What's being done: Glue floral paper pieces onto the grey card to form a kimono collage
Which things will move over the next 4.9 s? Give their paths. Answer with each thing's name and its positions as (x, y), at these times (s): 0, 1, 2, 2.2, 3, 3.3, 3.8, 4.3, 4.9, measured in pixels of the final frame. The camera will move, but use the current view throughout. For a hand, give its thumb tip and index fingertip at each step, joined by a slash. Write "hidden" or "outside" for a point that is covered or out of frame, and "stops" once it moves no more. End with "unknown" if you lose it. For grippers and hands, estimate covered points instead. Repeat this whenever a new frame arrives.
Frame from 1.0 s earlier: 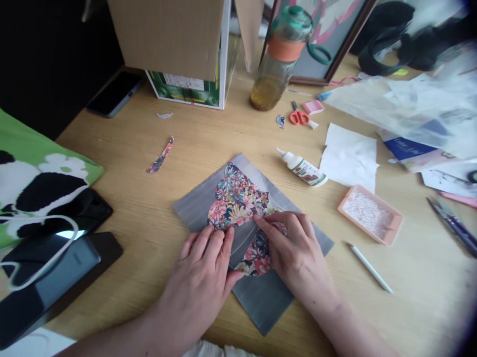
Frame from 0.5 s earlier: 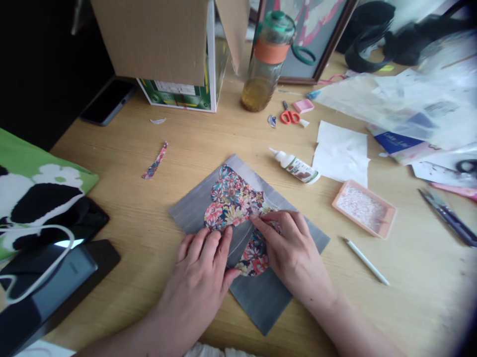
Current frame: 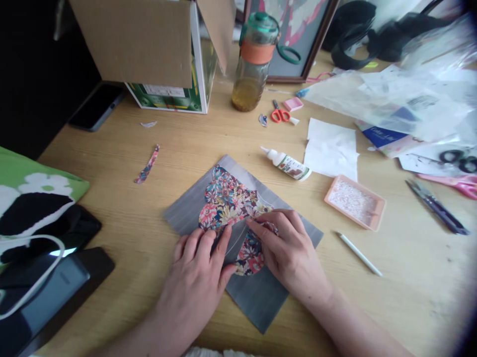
left hand: (226, 258)/(229, 228) (206, 242)/(216, 220) (215, 235)/(226, 231) (225, 227)/(230, 229) (216, 234)/(223, 235) (217, 236)/(222, 235) stops
right hand: (264, 234)/(247, 223) (263, 235)/(244, 220) (263, 223)/(253, 218) (265, 218)/(258, 222) (256, 214)/(249, 216) (254, 215)/(248, 217) (254, 215)/(247, 219) (254, 215)/(247, 217) (255, 217)/(246, 222)

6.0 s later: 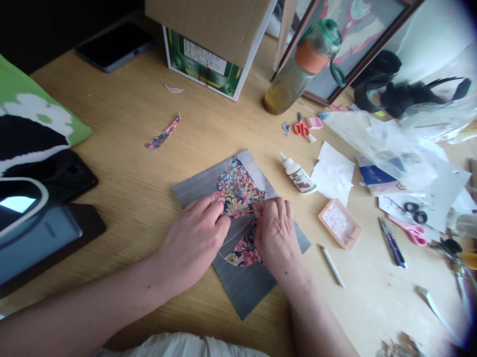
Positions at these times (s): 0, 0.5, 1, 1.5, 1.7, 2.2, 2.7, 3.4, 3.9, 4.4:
thin floral paper strip: (241, 213) (242, 212) (242, 212) (243, 212) (243, 212) (233, 217) stops
left hand: (220, 223)/(224, 226) (224, 225)/(235, 220) (223, 226)/(234, 221) (225, 225)/(238, 218) (225, 225)/(237, 219) (204, 212)/(213, 215) (200, 225)/(210, 218) stops

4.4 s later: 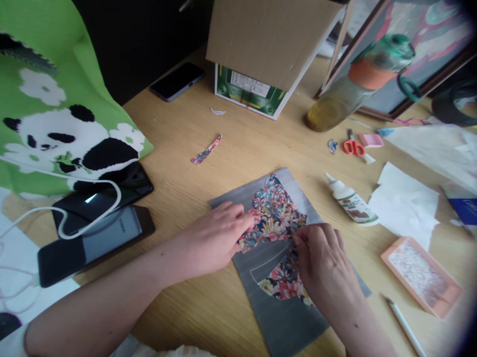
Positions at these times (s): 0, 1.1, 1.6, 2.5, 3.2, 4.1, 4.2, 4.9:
thin floral paper strip: (268, 238) (281, 235) (283, 235) (281, 235) (284, 234) (263, 241) stops
left hand: (236, 242)/(247, 236) (253, 244)/(269, 243) (248, 241)/(266, 244) (259, 252)/(277, 236) (263, 255)/(277, 236) (245, 221)/(262, 221) (239, 223)/(260, 222) (237, 224)/(258, 222)
right hand: (302, 239)/(297, 243) (300, 236)/(296, 246) (308, 233)/(303, 242) (295, 233)/(300, 236) (304, 231)/(305, 234) (268, 261)/(261, 245) (258, 270)/(248, 250) (254, 271)/(246, 248)

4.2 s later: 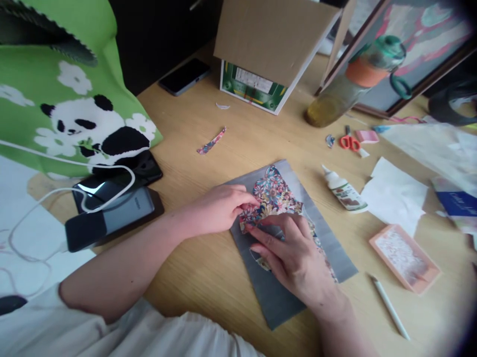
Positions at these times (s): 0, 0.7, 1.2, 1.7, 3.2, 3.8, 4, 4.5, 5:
white glue bottle: (345, 191) (345, 191) (345, 191) (345, 191) (345, 191) (345, 191) (345, 191) (345, 191) (358, 197)
thin floral paper strip: (260, 220) (261, 220) (260, 221) (258, 220) (261, 208) stops
left hand: (240, 207)/(260, 206) (238, 208)/(257, 208) (242, 219)/(258, 208) (242, 220)/(259, 208) (255, 220)/(275, 224) stops
right hand: (256, 246)/(248, 229) (252, 247)/(246, 229) (255, 247)/(248, 227) (261, 243)/(257, 224) (292, 219)/(299, 196) (278, 216)/(296, 192) (281, 213)/(296, 191) (291, 208)/(309, 191) (385, 219)/(370, 219)

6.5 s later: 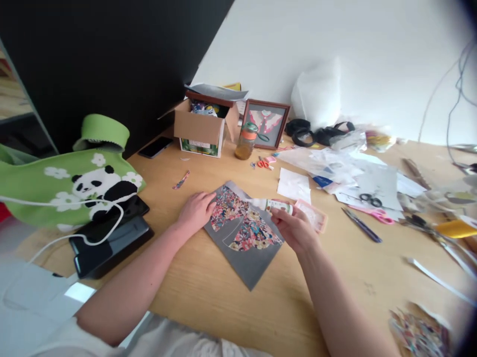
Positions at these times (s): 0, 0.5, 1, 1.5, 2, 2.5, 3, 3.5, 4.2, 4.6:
white glue bottle: (274, 206) (267, 219) (248, 230) (246, 229) (250, 231) (247, 229) (244, 228) (245, 230) (245, 229) (252, 228)
left hand: (212, 202)/(215, 194) (187, 126)/(190, 167) (228, 271)/(222, 273) (212, 202)/(214, 204) (219, 236)/(227, 228) (218, 238)/(224, 230) (219, 240)/(224, 228) (224, 244)/(223, 229) (219, 241)/(223, 227) (223, 243)/(225, 225)
right hand: (272, 208)/(276, 205) (260, 218)/(262, 222) (238, 236)/(246, 237) (235, 236)/(242, 234) (235, 238)/(244, 234) (233, 238)/(241, 234) (233, 237)/(240, 233) (234, 237)/(242, 233) (234, 238)/(241, 235) (239, 236)/(246, 235)

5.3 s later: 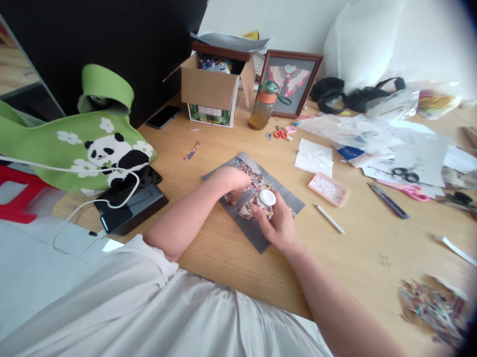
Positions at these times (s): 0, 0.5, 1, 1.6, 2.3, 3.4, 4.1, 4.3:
white glue bottle: (265, 199) (264, 198) (268, 196) (268, 196) (267, 196) (271, 195) stops
right hand: (252, 206)/(259, 205) (251, 204)/(259, 203) (255, 200)/(264, 201) (255, 201)/(263, 202) (255, 201)/(264, 201) (258, 198)/(266, 199) stops

